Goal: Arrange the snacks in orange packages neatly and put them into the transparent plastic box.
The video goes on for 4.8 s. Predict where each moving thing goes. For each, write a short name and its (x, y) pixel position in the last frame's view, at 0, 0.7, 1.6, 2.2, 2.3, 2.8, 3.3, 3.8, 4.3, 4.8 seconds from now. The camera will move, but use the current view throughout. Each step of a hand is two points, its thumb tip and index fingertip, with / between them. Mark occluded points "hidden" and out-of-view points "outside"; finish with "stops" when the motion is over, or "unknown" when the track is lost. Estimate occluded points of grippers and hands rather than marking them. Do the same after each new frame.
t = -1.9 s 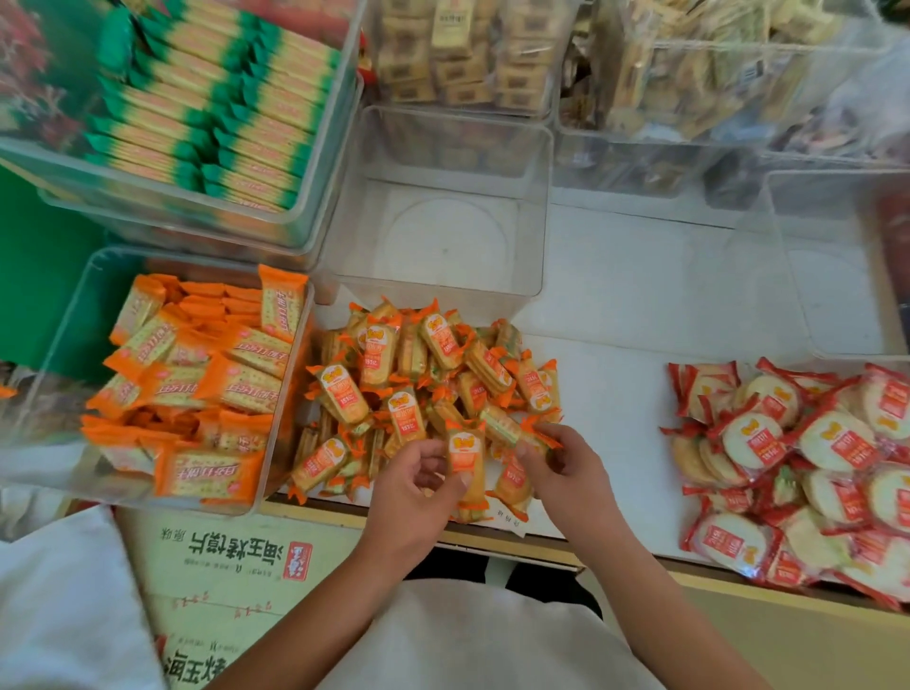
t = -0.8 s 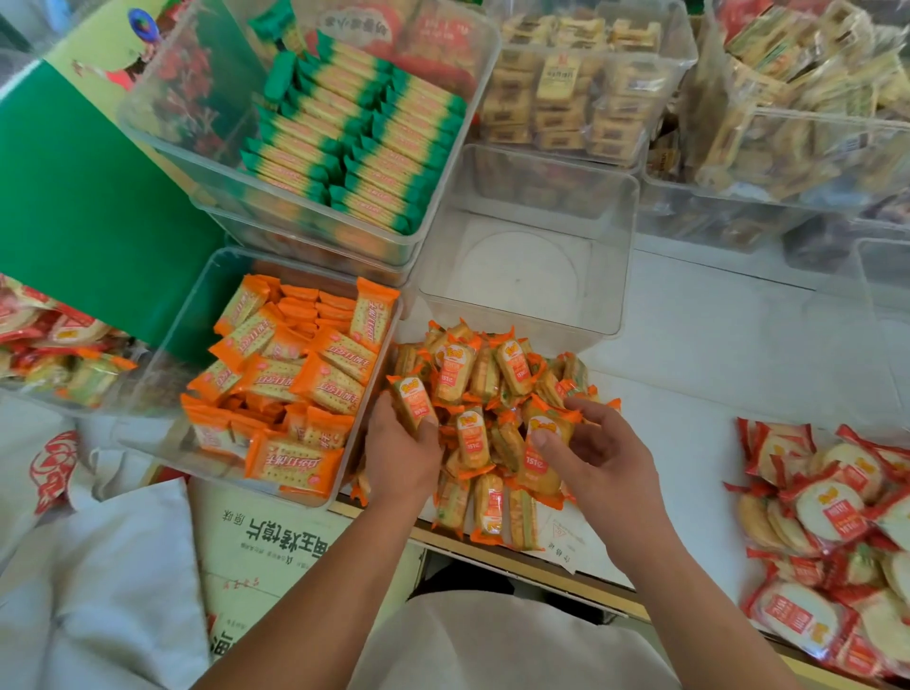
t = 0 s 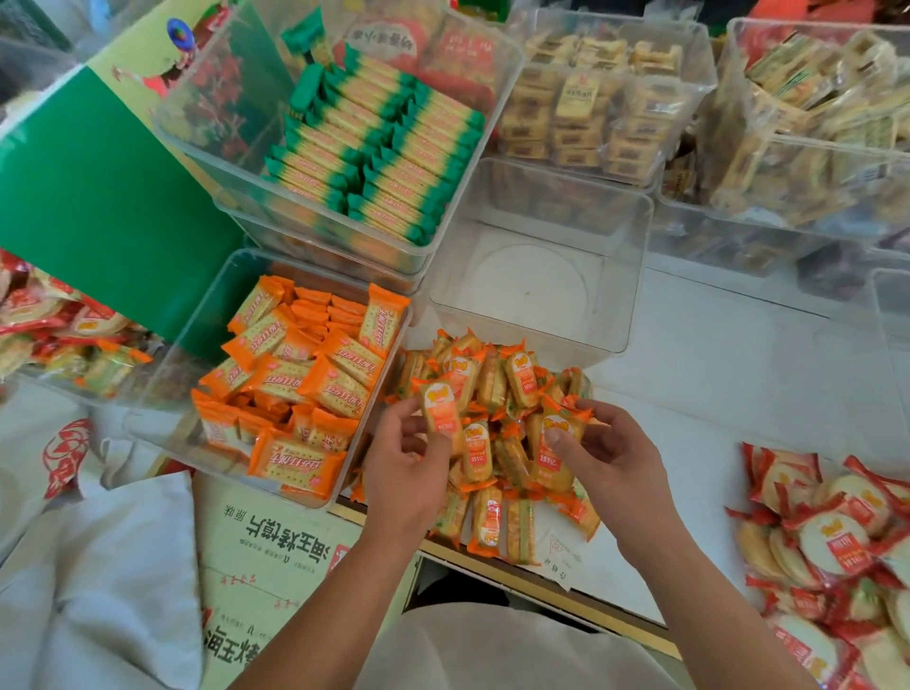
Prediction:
bunch of orange snack packets: (555, 444) (622, 354) (617, 224) (597, 254) (600, 252) stops
bunch of orange snack packets: hidden hidden hidden hidden hidden hidden hidden (618, 403) (604, 435) (666, 485)
left hand: (445, 424)/(426, 398) (626, 370)/(622, 315) (618, 259)/(603, 203) (581, 277)/(567, 255) (587, 277)/(570, 255) (604, 274)/(607, 251) (608, 265)/(598, 251) (606, 291)/(602, 275) (512, 493)/(514, 478) (582, 463)/(552, 434)
right hand: (548, 431)/(570, 401) (665, 335)/(648, 311) (620, 246)/(606, 206) (593, 264)/(603, 235) (595, 262)/(606, 231) (637, 234)/(658, 211) (639, 229)/(656, 212) (643, 310)/(646, 304) (599, 441)/(615, 437) (653, 491)/(663, 475)

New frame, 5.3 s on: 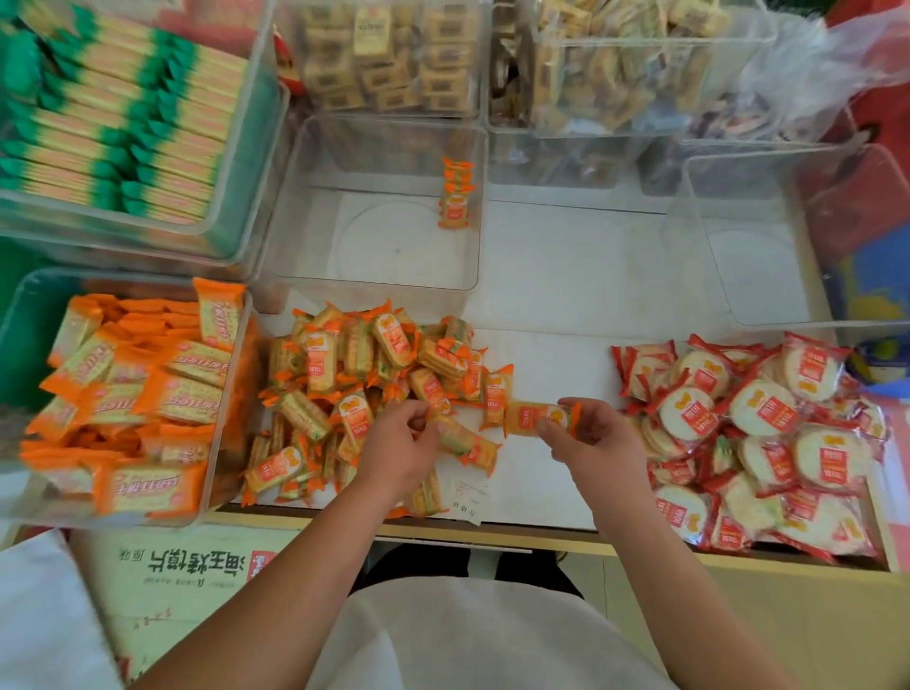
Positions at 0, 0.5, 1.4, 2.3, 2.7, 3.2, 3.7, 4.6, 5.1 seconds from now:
bunch of orange snack packets: (540, 417) (502, 403) (447, 375) (466, 292) (430, 267) (431, 235) (446, 222) (452, 222) (452, 215)
left hand: (438, 422)/(428, 408) (414, 436)/(396, 412) (469, 418)/(451, 396) (394, 316)/(373, 276) (414, 279)/(411, 248) (425, 238)/(442, 216) (447, 236)/(424, 192) (410, 235)/(402, 213) (452, 253)/(442, 241)
right hand: (541, 420)/(556, 402) (501, 395)/(510, 373) (448, 378)/(470, 344) (463, 289)/(483, 266) (452, 262)/(451, 232) (446, 210)/(456, 200) (435, 218)/(465, 177) (447, 246)/(447, 203) (455, 218)/(462, 169)

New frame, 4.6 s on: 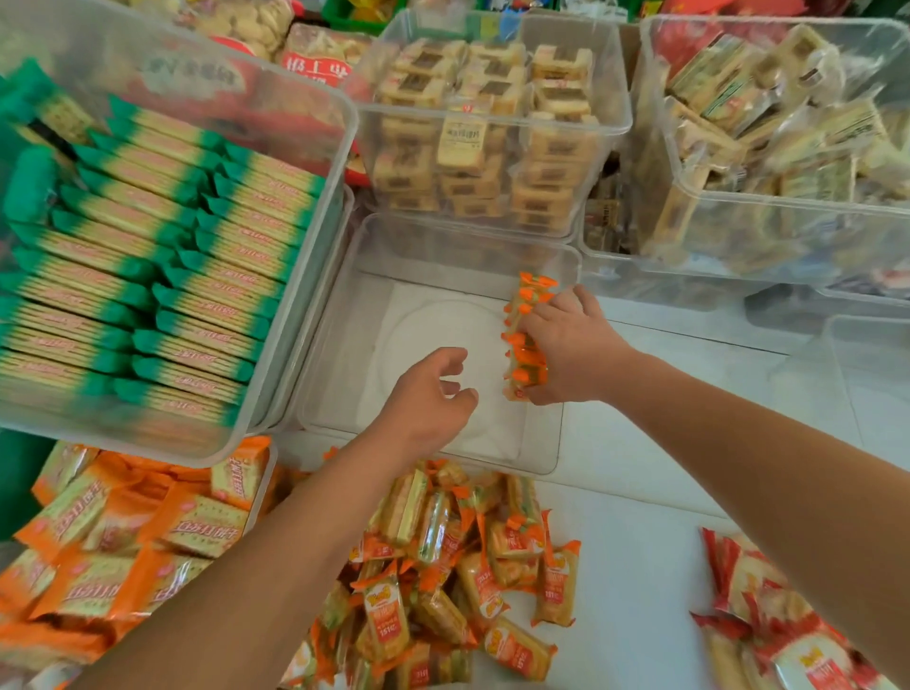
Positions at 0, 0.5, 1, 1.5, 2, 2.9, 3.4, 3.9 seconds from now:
bunch of orange snack packets: hidden hidden (529, 499) (517, 502) (551, 520) outside outside outside
left hand: (476, 387)/(467, 349) (518, 388)/(506, 367) (523, 381)/(507, 361) (443, 501)/(446, 484) (379, 517)/(360, 474) (398, 678)/(382, 608) outside outside/(367, 667)
right hand: (518, 397)/(521, 333) (531, 363)/(547, 303) (572, 386)/(599, 346) (503, 519)/(540, 492) (562, 519)/(557, 498) (521, 671)/(544, 624) outside outside

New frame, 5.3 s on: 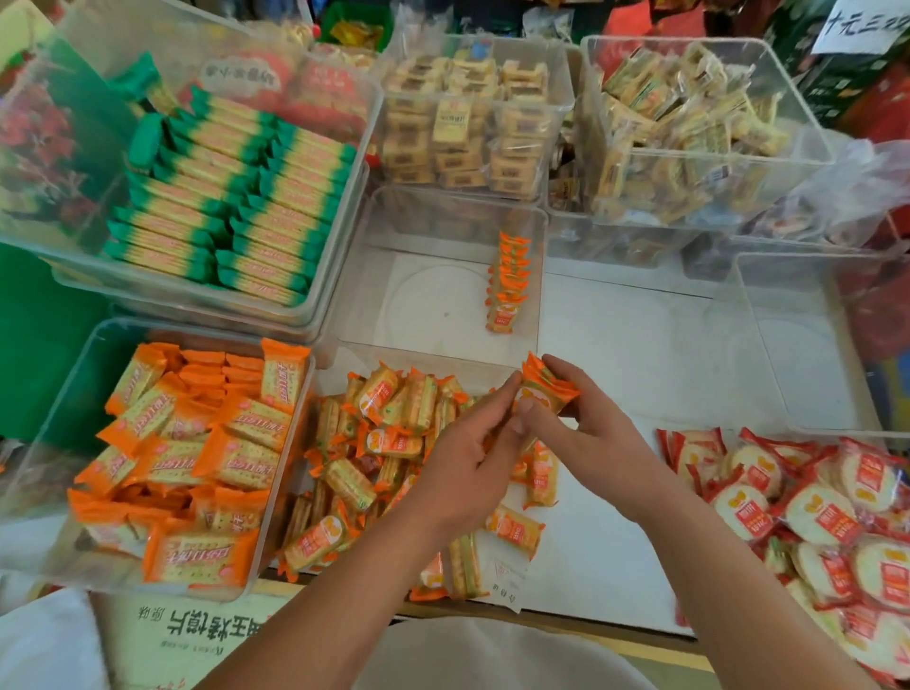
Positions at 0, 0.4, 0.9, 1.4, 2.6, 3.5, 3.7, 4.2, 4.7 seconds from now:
bunch of orange snack packets: (540, 394) (516, 315) (505, 329) stops
orange snack packet: (542, 474) (542, 474) (542, 474) (542, 474) (587, 332) (497, 348) (501, 349) (509, 349) (499, 355)
left hand: (525, 420)/(526, 369) (519, 344)/(501, 287) (470, 337)/(464, 310) (505, 345)/(501, 331) (473, 372)/(479, 367) (494, 352)/(485, 333) (509, 346)/(498, 335) (515, 355)/(503, 337) (489, 327)/(485, 326)
right hand: (525, 398)/(537, 353) (518, 333)/(509, 286) (502, 349)/(504, 306) (524, 324)/(539, 290) (587, 332)/(606, 306) (531, 332)/(530, 318) (554, 334)/(550, 323) (549, 331)/(546, 320) (559, 358)/(555, 351)

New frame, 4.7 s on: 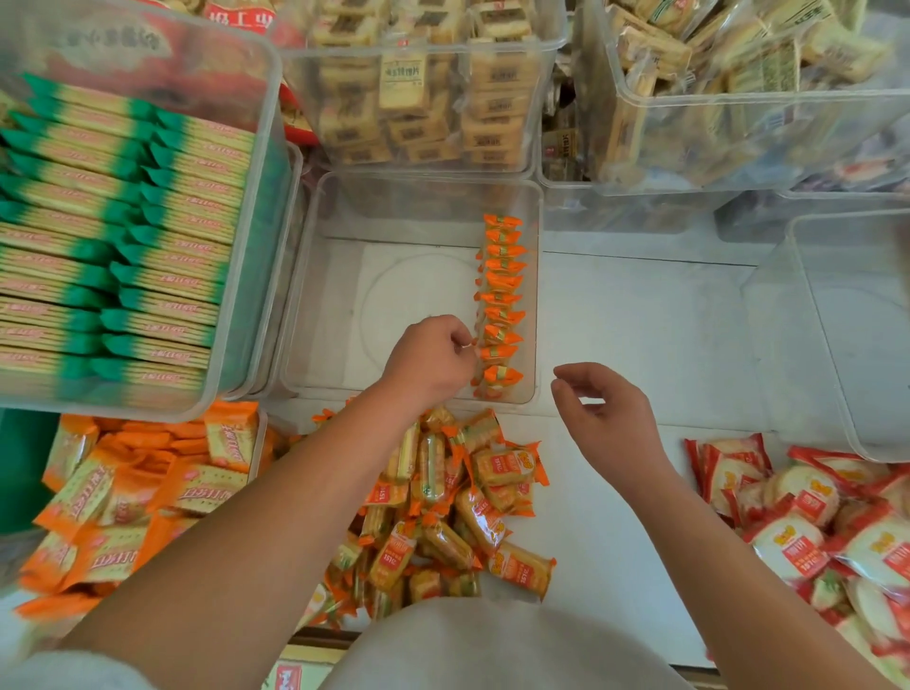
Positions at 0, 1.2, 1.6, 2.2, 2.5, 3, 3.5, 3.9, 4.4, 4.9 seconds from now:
bunch of orange snack packets: hidden (533, 464) (458, 549) (435, 630) (482, 583) (503, 519) (498, 503) (443, 496) (454, 460) (476, 399)
left hand: (475, 348)/(471, 345) (336, 470)/(319, 452) (395, 598)/(369, 544) (418, 621)/(441, 626) (445, 574)/(465, 563) (406, 467)/(386, 453) (399, 537)/(380, 505) (441, 531)/(410, 480) (474, 483)/(476, 404) (484, 431)/(456, 348)
right hand: (563, 387)/(558, 377) (514, 467)/(523, 436) (453, 530)/(470, 496) (435, 622)/(467, 558) (481, 565)/(505, 521) (497, 504)/(513, 464) (492, 485)/(514, 451) (467, 476)/(486, 435) (475, 446)/(482, 368) (473, 408)/(502, 312)

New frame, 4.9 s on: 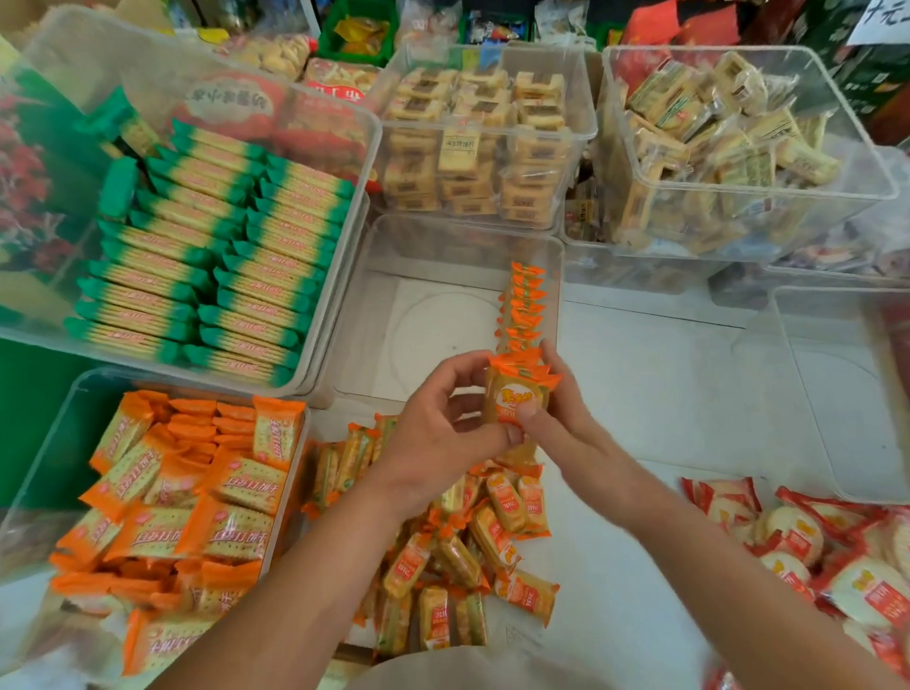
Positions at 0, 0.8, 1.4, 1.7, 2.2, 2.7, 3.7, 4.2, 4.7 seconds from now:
bunch of orange snack packets: (516, 403) (482, 289) (490, 282) (493, 286) (488, 293) stops
bunch of orange snack packets: (525, 592) (525, 592) (525, 592) (525, 592) (525, 592) (525, 592) (563, 618) (587, 596) (581, 657)
left hand: (520, 432)/(499, 363) (447, 326)/(437, 298) (488, 310)/(488, 299) (491, 310)/(490, 293) (475, 322)/(457, 307) (449, 481)/(453, 470) (457, 628)/(425, 603) (500, 657)/(459, 602) outside/(557, 635)
right hand: (515, 408)/(538, 336) (476, 309)/(482, 266) (510, 291)/(513, 259) (528, 287)/(531, 267) (536, 308)/(538, 293) (534, 515)/(538, 511) (553, 640)/(565, 611) (597, 617)/(593, 584) (605, 641)/(584, 604)

